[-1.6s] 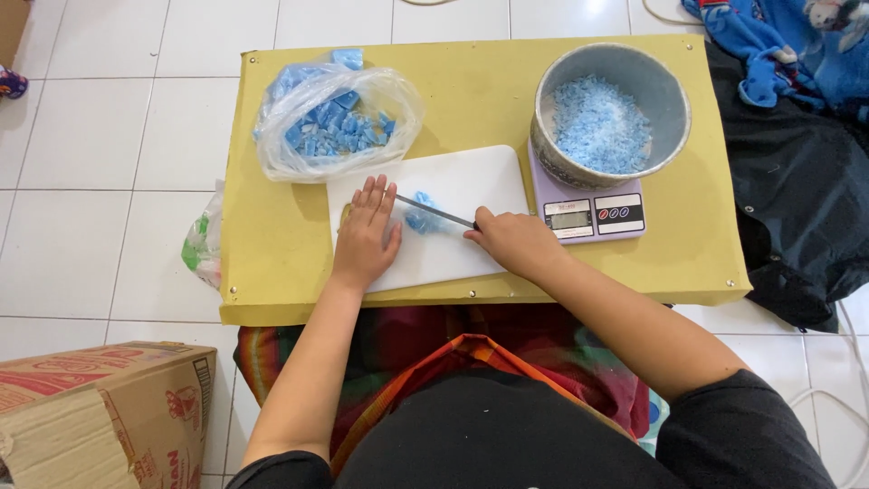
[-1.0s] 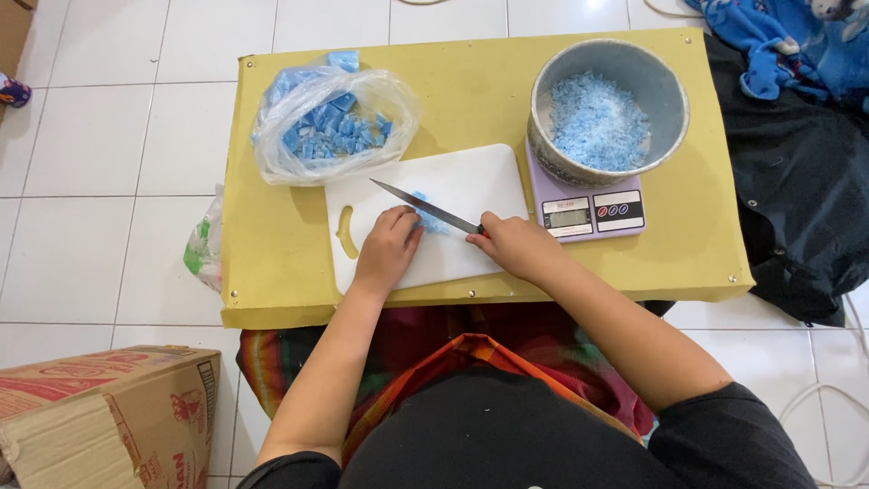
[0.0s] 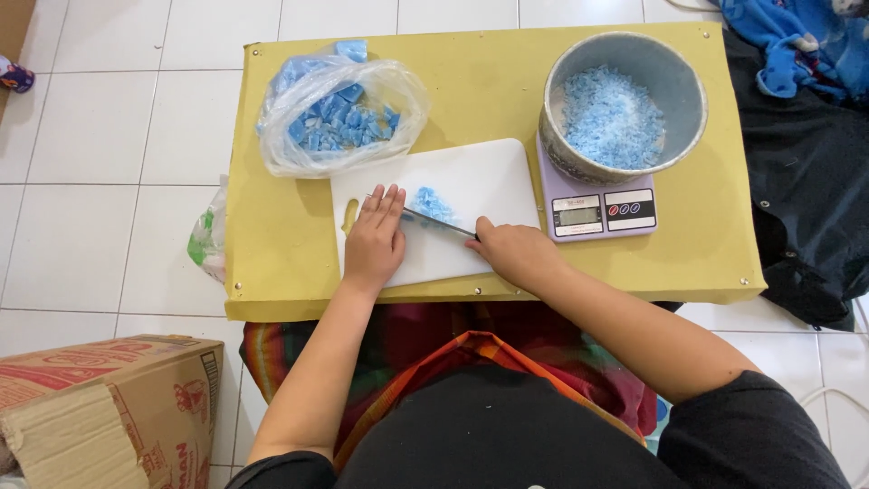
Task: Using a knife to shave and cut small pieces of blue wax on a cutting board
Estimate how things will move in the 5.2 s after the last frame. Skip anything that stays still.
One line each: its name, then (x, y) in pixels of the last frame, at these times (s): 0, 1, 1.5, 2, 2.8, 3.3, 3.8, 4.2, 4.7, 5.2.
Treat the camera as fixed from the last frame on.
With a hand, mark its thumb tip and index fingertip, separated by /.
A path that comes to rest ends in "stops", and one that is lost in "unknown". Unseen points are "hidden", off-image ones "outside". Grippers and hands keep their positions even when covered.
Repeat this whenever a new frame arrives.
left hand: (393, 224)/(406, 192) (385, 228)/(397, 196) (406, 221)/(403, 215) (382, 218)/(387, 187) (380, 222)/(389, 187) (377, 226)/(385, 189) (374, 229)/(383, 194) (386, 214)/(394, 182) (381, 222)/(392, 189) (383, 221)/(390, 187)
right hand: (474, 245)/(492, 245) (467, 247)/(485, 246) (468, 243)/(488, 249) (464, 255)/(481, 259) (466, 251)/(481, 251) (461, 255)/(477, 257) (461, 254)/(475, 255) (476, 236)/(492, 238) (484, 242)/(486, 240) (478, 231)/(491, 229)

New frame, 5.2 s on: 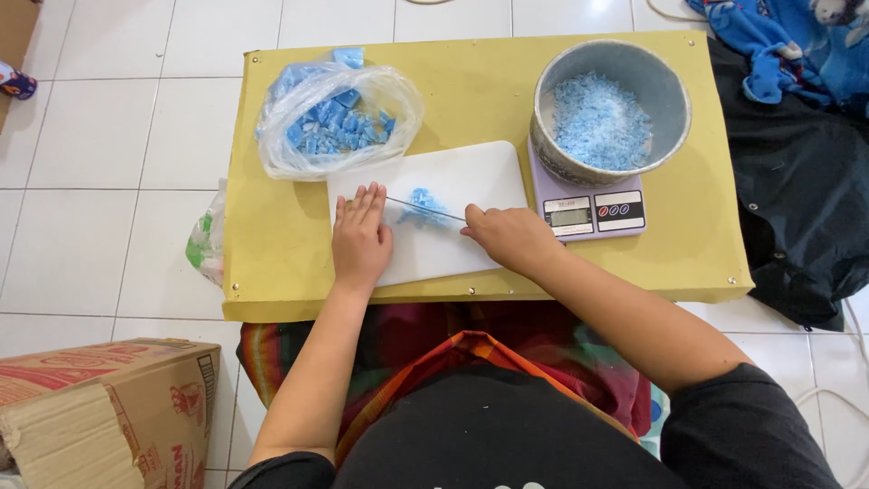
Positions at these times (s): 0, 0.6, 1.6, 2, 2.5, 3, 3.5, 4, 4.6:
left hand: (379, 222)/(385, 189) (378, 223)/(387, 190) (383, 218)/(392, 188) (383, 217)/(392, 187) (380, 218)/(390, 187) (378, 218)/(390, 185) (379, 217)/(390, 185) (394, 215)/(394, 178) (395, 212)/(395, 175)
right hand: (471, 230)/(484, 229) (469, 227)/(485, 224) (471, 212)/(487, 204) (473, 217)/(487, 213) (469, 221)/(486, 219) (466, 233)/(483, 233) (464, 230)/(482, 232) (474, 215)/(492, 215) (471, 215)/(487, 217)

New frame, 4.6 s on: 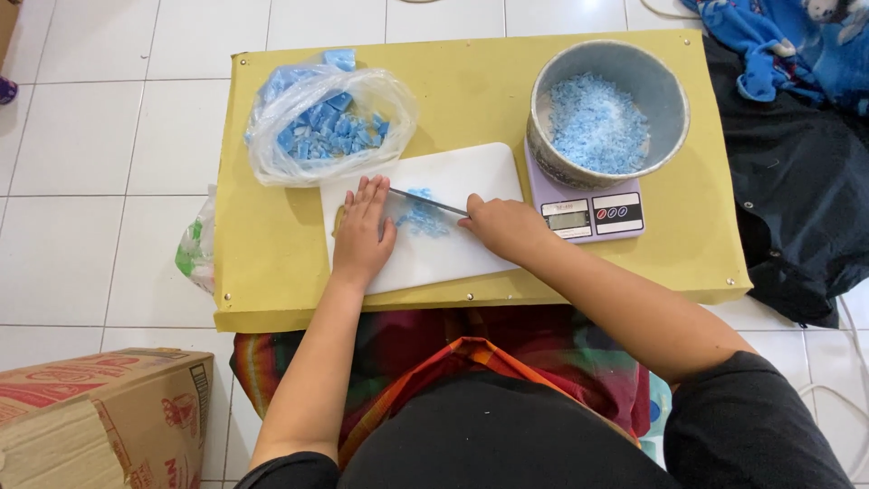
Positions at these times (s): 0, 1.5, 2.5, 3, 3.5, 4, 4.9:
left hand: (390, 218)/(389, 180) (384, 221)/(386, 183) (382, 215)/(369, 175) (389, 220)/(390, 180) (387, 219)/(393, 183) (382, 220)/(388, 186) (377, 228)/(384, 207)

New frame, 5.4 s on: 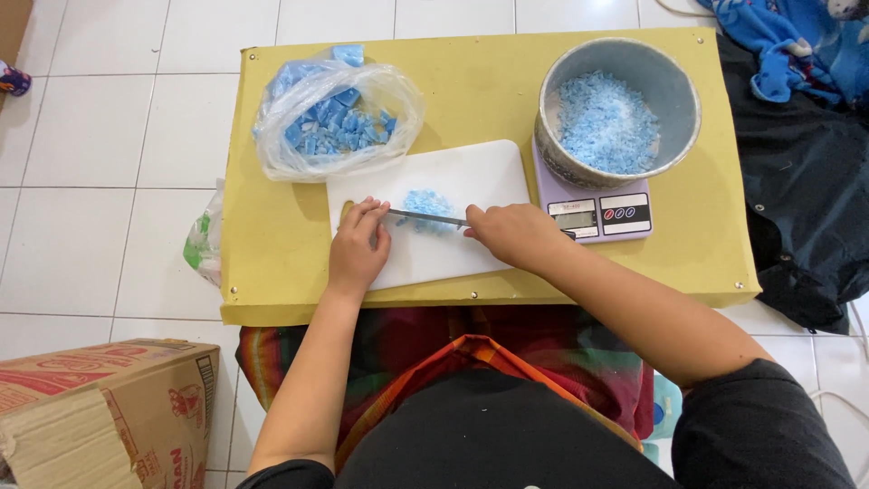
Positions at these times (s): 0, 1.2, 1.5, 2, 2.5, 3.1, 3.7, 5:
kitchen knife with red and black handle: (448, 220) (447, 223) (452, 216) (447, 214) (449, 218) (443, 226) (468, 209) (447, 236)
left hand: (382, 226)/(388, 207) (379, 225)/(388, 198) (385, 219)/(396, 194) (379, 220)/(390, 193) (380, 221)/(390, 194) (379, 217)/(385, 189) (375, 219)/(378, 190) (387, 212)/(409, 190)
right hand: (473, 230)/(486, 227) (469, 237)/(486, 233) (474, 230)/(491, 228) (470, 226)/(488, 225) (469, 230)/(489, 230) (465, 239)/(482, 240) (485, 236)/(503, 239) (469, 267)/(477, 268)

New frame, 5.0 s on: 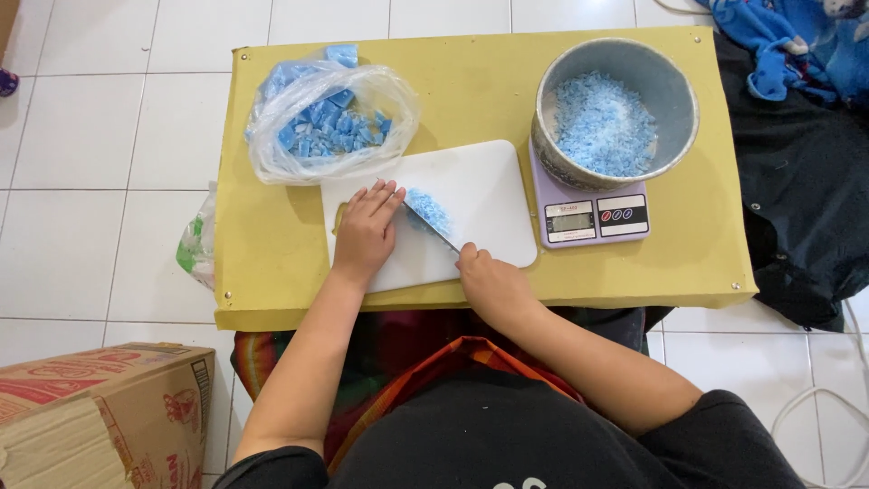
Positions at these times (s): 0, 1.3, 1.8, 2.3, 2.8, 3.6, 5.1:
kitchen knife with red and black handle: (444, 239) (452, 231) (445, 237) (478, 205) (474, 204) (471, 202) (442, 232)
left hand: (384, 215)/(405, 192) (383, 233)/(393, 209) (356, 247)/(353, 206) (394, 234)/(400, 211) (375, 201)/(385, 182) (347, 153)/(351, 133) (407, 237)/(398, 220)
right hand: (466, 270)/(474, 271) (479, 242)/(490, 241) (467, 252)/(481, 250) (498, 229)/(502, 220) (494, 240)/(499, 214) (493, 238)/(499, 212) (469, 265)/(471, 251)

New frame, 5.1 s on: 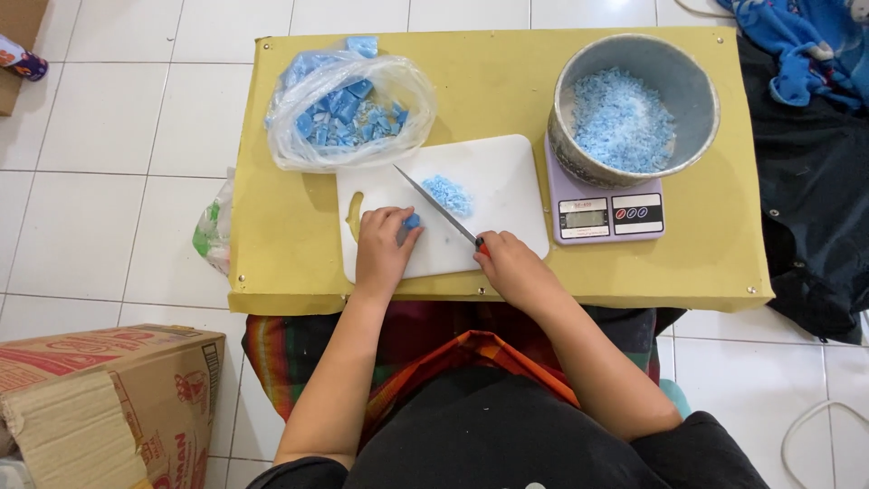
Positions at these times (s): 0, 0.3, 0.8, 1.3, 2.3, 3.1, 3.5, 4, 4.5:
kitchen knife with red and black handle: (456, 224) (452, 227) (455, 245) (466, 228) (459, 226) stops
small blue wax chunk: (411, 221) (414, 218) (398, 225) (428, 218) stops
left hand: (421, 228)/(412, 211) (426, 224)/(410, 212) (404, 232)/(392, 223) (436, 224)/(421, 217) (431, 222)/(425, 217) (410, 217)/(422, 184) (415, 224)/(422, 188) (429, 229)/(427, 226) (413, 213)/(416, 189)
right hand: (482, 258)/(484, 244) (477, 261)/(481, 248) (478, 274)/(481, 269) (488, 257)/(495, 254) stops

